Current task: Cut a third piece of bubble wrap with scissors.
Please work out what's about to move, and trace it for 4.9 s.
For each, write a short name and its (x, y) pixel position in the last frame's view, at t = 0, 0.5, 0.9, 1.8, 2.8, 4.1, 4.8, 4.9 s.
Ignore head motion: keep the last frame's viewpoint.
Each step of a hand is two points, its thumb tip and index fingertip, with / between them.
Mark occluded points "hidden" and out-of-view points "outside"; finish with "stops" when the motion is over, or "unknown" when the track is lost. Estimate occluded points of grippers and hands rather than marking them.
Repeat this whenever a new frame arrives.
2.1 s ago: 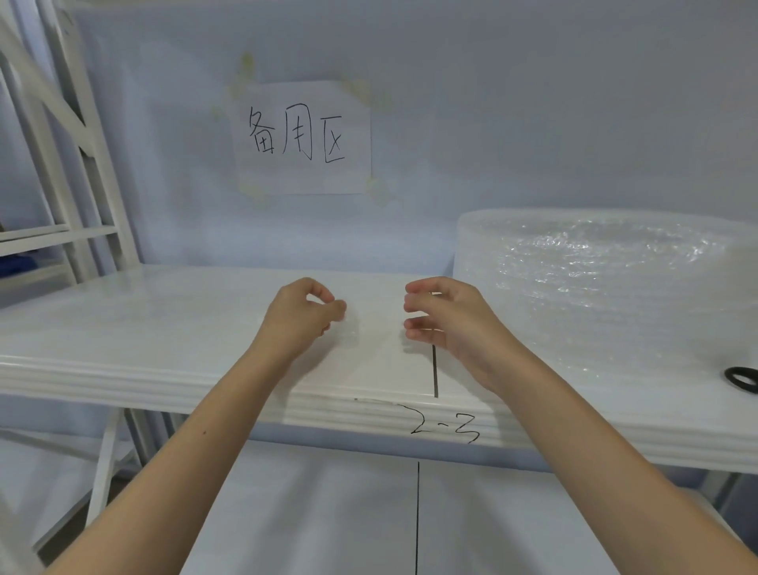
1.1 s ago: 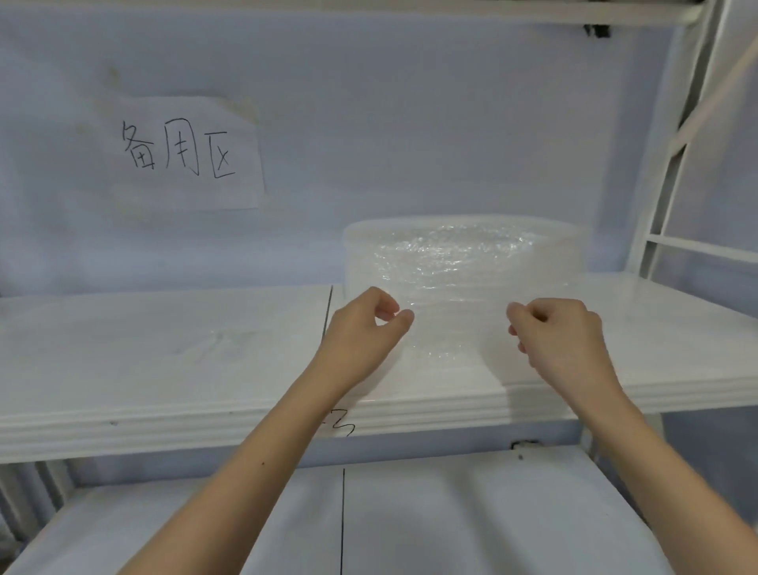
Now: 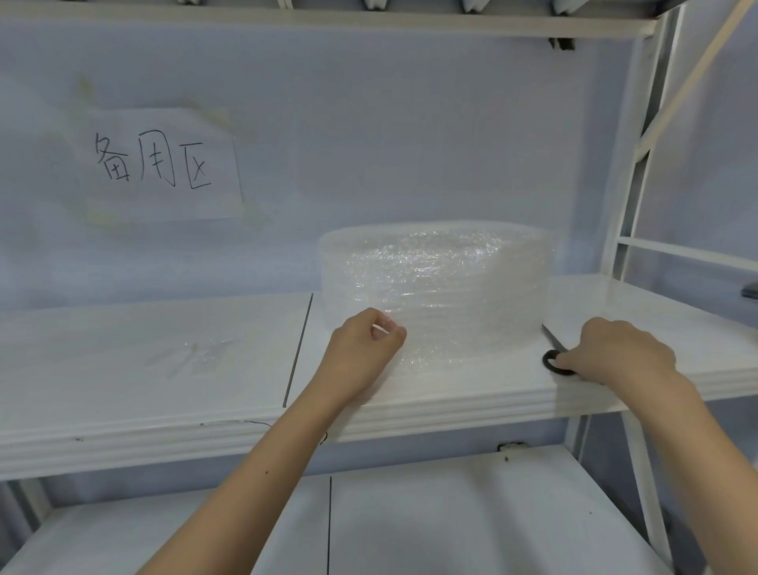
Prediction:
black-handled scissors: (561, 353) (579, 374) (545, 412) (437, 439) (438, 404) (428, 389) stops
left hand: (402, 326)/(399, 330) (406, 354)/(411, 354) (404, 360)/(408, 363) (398, 352)/(398, 360) (404, 358)/(404, 363) (410, 366)/(408, 368) (403, 327)/(404, 355) (403, 327)/(404, 357)
right hand: (558, 357)/(593, 361) (587, 398)/(610, 394) (530, 454)/(527, 457) (442, 440)/(439, 505) (442, 408)/(445, 459) (425, 387)/(438, 433) (424, 388)/(436, 435) (421, 380)/(436, 434)

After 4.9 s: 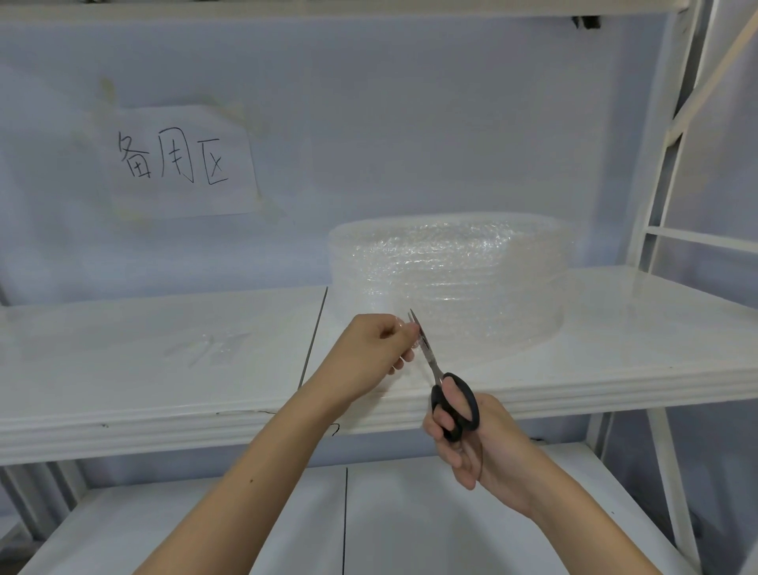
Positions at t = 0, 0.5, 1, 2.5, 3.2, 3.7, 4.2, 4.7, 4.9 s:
black-handled scissors: (441, 381) (444, 385) (438, 372) (439, 361) (447, 369) (441, 352) stops
left hand: (414, 320)/(415, 350) (412, 316)/(419, 342) (413, 327)/(417, 353) (408, 292)/(410, 326) (403, 294)/(412, 326) (408, 297)/(405, 334) (413, 304)/(407, 338) (414, 307)/(412, 341) (411, 295)/(414, 338)
right hand: (431, 374)/(447, 428) (442, 381)/(450, 436) (434, 364)/(444, 421) (433, 364)/(448, 410) (444, 361)/(454, 421) (437, 341)/(450, 402) (442, 342)/(454, 400) (435, 339)/(451, 400) (433, 350)/(455, 398)

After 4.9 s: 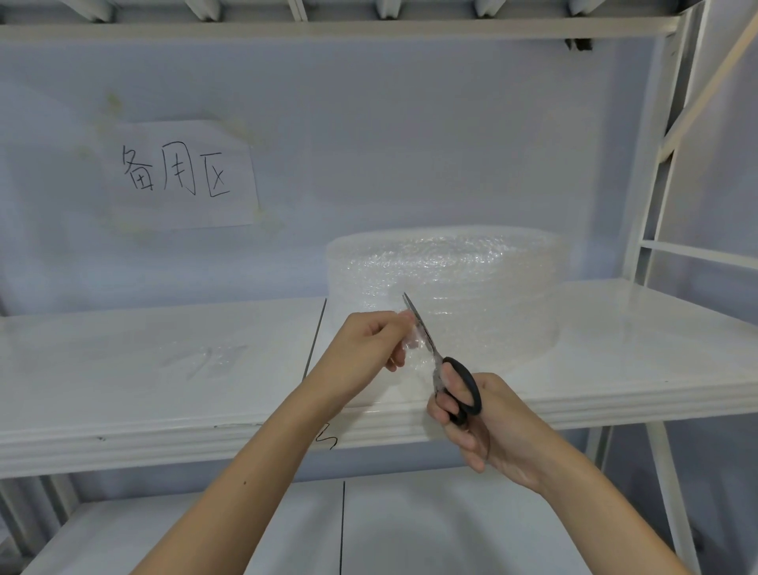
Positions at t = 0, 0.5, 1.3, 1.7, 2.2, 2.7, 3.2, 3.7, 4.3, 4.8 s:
small strip of clear bubble wrap: (419, 362) (414, 359) (406, 362) (407, 366) (406, 360) (410, 363) (410, 373) (419, 380) (422, 382) (418, 375)
left hand: (409, 308)/(412, 351) (394, 292)/(394, 325) (391, 299)/(389, 334) (391, 297)/(394, 332) (392, 299)/(392, 333) (406, 301)/(409, 341) (397, 310)/(394, 355) (408, 325)/(403, 363) (410, 325)/(403, 363) (409, 308)/(417, 340)
right hand: (430, 364)/(453, 412) (428, 371)/(452, 417) (431, 370)/(440, 422) (436, 376)/(447, 427) (430, 362)/(443, 416) (432, 368)/(447, 415) (442, 362)/(441, 421) (434, 359)/(448, 415) stops

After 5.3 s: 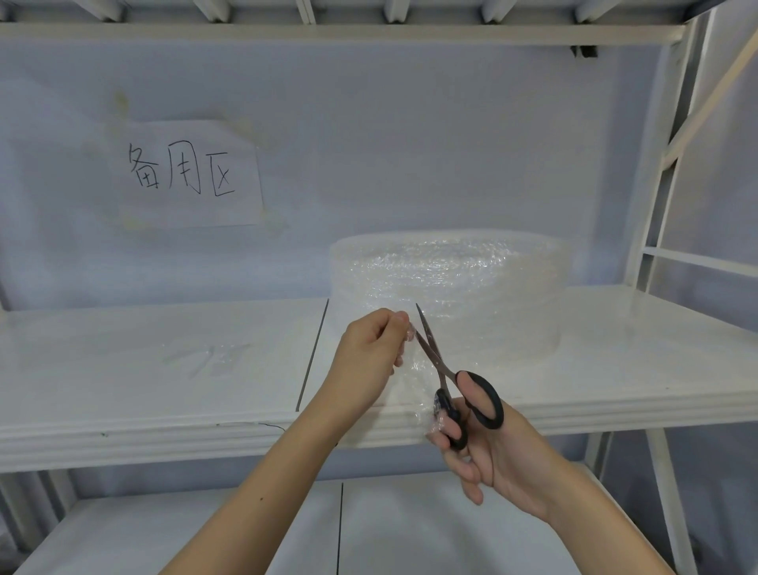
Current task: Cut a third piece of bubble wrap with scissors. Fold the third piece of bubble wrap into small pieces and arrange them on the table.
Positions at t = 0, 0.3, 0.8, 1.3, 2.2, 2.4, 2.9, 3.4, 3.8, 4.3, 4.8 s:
black-handled scissors: (448, 378) (448, 381) (434, 359) (433, 353) (421, 339) (419, 341) (510, 325) (569, 344) (562, 356) stops
small strip of clear bubble wrap: (416, 373) (412, 372) (410, 368) (410, 372) (403, 378) (400, 381) (414, 375) (416, 374) (412, 377) (417, 379) (384, 375)
left hand: (400, 312)/(410, 344) (403, 315)/(404, 348) (406, 325)/(407, 358) (407, 330)/(410, 360) (405, 336)/(403, 368) (398, 338)/(398, 369) (404, 330)/(408, 361) (408, 326)/(413, 359) (403, 319)/(421, 352) (399, 326)/(416, 328) (370, 349)/(389, 337)
right hand: (457, 379)/(454, 436) (454, 381)/(456, 441) (434, 350)/(444, 410) (430, 349)/(443, 403) (414, 332)/(429, 386) (414, 341)/(427, 390) (486, 337)/(464, 341) (556, 336)/(570, 384) (563, 350)/(585, 374) (414, 347)/(408, 357) (379, 352)/(370, 359)

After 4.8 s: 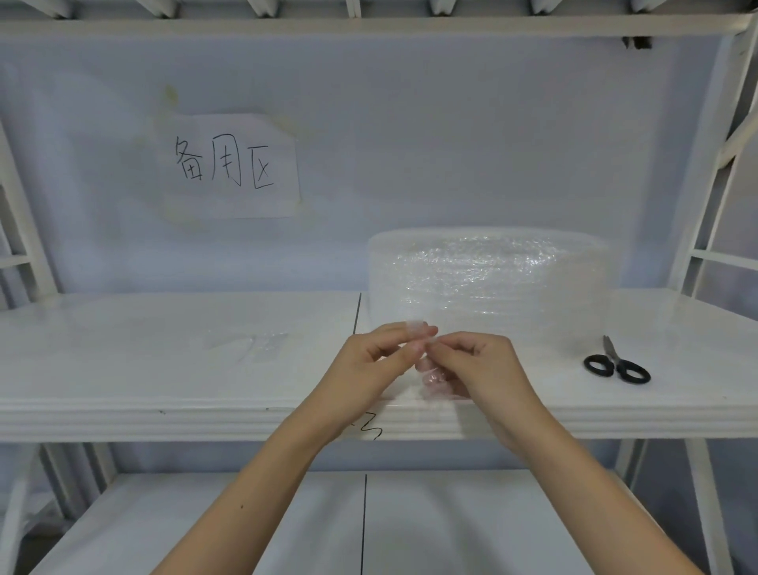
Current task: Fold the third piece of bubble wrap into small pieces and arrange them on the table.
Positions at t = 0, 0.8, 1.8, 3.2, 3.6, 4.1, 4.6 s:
small strip of clear bubble wrap: (432, 369) (363, 358) (282, 320) (281, 324) (286, 321) (279, 324) (276, 330)
left hand: (419, 342)/(439, 331) (353, 330)/(363, 314) (277, 294)/(283, 298) (289, 298)/(290, 299) (291, 297)/(290, 300) (284, 289)/(284, 292) (282, 297)/(286, 298)
right hand: (427, 346)/(418, 353) (360, 353)/(362, 335) (271, 326)/(273, 337) (274, 332)/(278, 338) (278, 331)/(283, 339) (273, 311)/(272, 325) (278, 309)/(280, 310)

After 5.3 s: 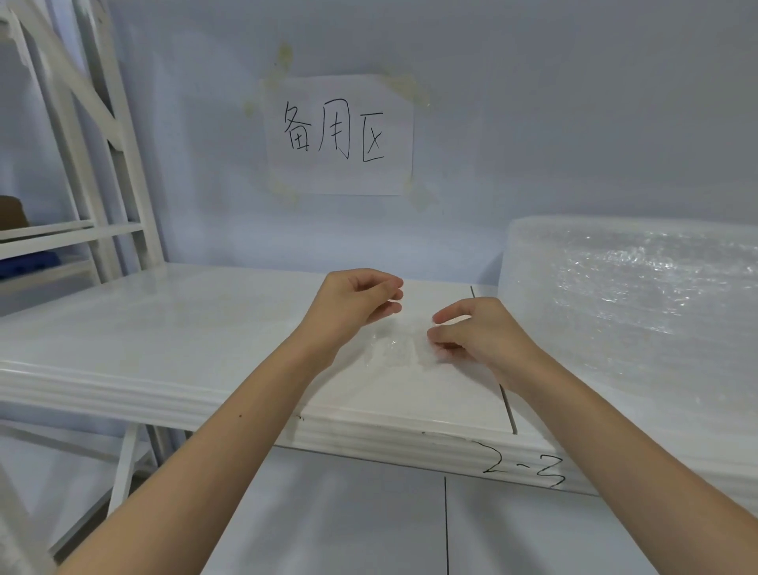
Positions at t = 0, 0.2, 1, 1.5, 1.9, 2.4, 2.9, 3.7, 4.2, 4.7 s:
small strip of clear bubble wrap: (428, 346) (436, 351) (441, 338) (410, 327) (412, 330) (420, 331) (413, 318) (402, 325) stops
left hand: (391, 282)/(401, 287) (371, 279)/(385, 280) (356, 330)/(368, 312) (394, 295)/(409, 285) (390, 266)/(421, 300) (411, 303)/(415, 291) (401, 288)/(402, 281) (409, 291)/(404, 283) (400, 280)/(404, 290) (392, 286)/(400, 291)
right hand: (432, 336)/(435, 325) (439, 341)/(443, 335) (453, 303)/(449, 317) (406, 295)/(410, 297) (421, 304)/(411, 312) (420, 303)/(415, 301) (417, 311)/(410, 317) (403, 297)/(398, 321) (401, 319)/(396, 327) (401, 327)/(402, 335)

